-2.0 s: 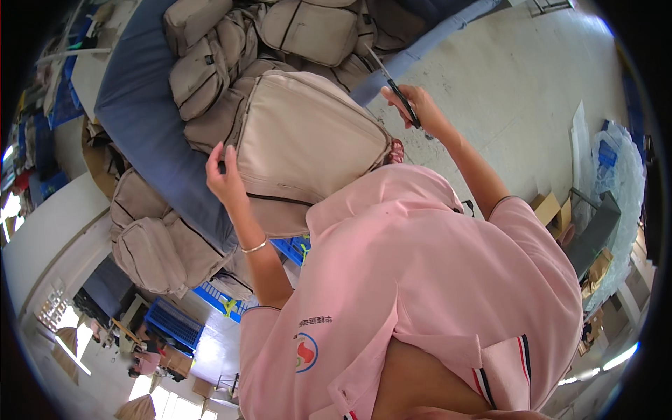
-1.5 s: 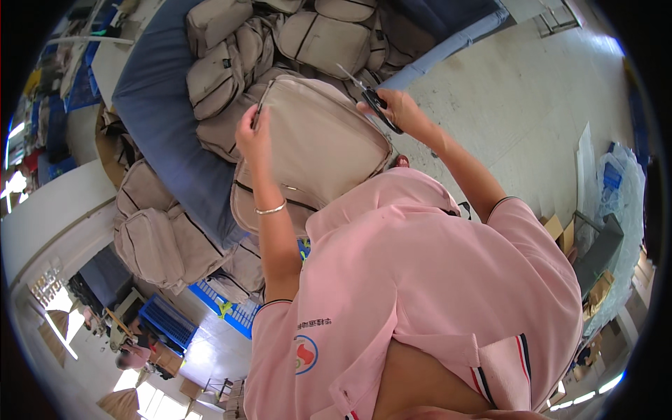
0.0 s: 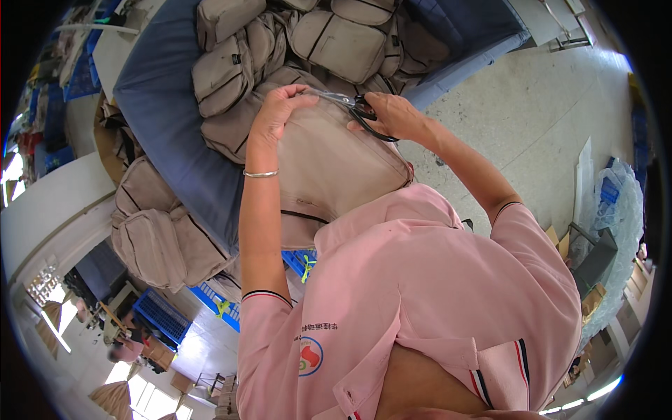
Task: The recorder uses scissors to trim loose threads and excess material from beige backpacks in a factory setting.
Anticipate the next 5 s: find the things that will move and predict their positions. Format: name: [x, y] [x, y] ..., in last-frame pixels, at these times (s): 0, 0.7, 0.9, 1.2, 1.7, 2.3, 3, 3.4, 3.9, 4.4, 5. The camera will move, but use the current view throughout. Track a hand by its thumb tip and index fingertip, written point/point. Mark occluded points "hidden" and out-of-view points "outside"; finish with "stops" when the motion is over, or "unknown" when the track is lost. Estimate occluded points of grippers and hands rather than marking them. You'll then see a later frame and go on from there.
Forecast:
black-handled scissors: [355, 104] [356, 104] [357, 102] [358, 102] [358, 96] [355, 83] [289, 77] [359, 91] [433, 117] [435, 169] [430, 160]
beige backpack: [326, 157] [327, 161] [327, 160] [328, 159] [327, 160] [325, 161] [321, 169] [282, 188] [339, 147] stops
left hand: [315, 100]/[314, 91] [315, 98]/[316, 93] [315, 99]/[317, 93] [317, 99]/[318, 93] [318, 98]/[319, 93] [321, 98]/[320, 91] [254, 206]/[249, 204] [200, 179]/[194, 180] [405, 149]/[390, 119] [412, 147]/[388, 115] [412, 146]/[389, 116]
right hand: [354, 126]/[375, 111] [356, 125]/[378, 109] [357, 124]/[379, 103] [360, 122]/[379, 103] [363, 111]/[378, 94] [365, 98]/[378, 79] [298, 106]/[295, 94] [352, 134]/[359, 116] [412, 136]/[420, 132] [426, 180]/[441, 178] [418, 178]/[440, 169]

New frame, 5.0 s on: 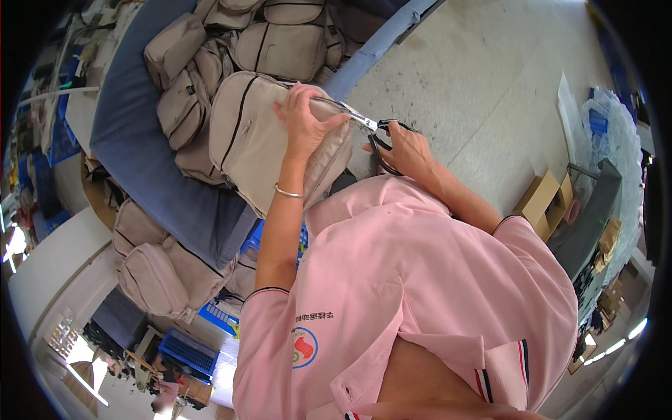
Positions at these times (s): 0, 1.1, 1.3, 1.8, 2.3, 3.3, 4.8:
black-handled scissors: [375, 127] [363, 88] [352, 95] [326, 99] [325, 99] [363, 119] [328, 113]
beige backpack: [275, 142] [269, 142] [271, 142] [273, 142] [272, 141] [295, 141] [261, 179]
left hand: [349, 118]/[319, 97] [345, 113]/[314, 94] [309, 112]/[285, 102] [312, 117]/[278, 112] [313, 119]/[281, 112] [250, 197]/[252, 194] [210, 128]/[208, 126]
right hand: [367, 148]/[390, 133] [354, 108]/[369, 112] [343, 112]/[360, 115] [325, 118]/[348, 97] [327, 110]/[347, 102] [359, 128]/[363, 122] [332, 134]/[343, 112]

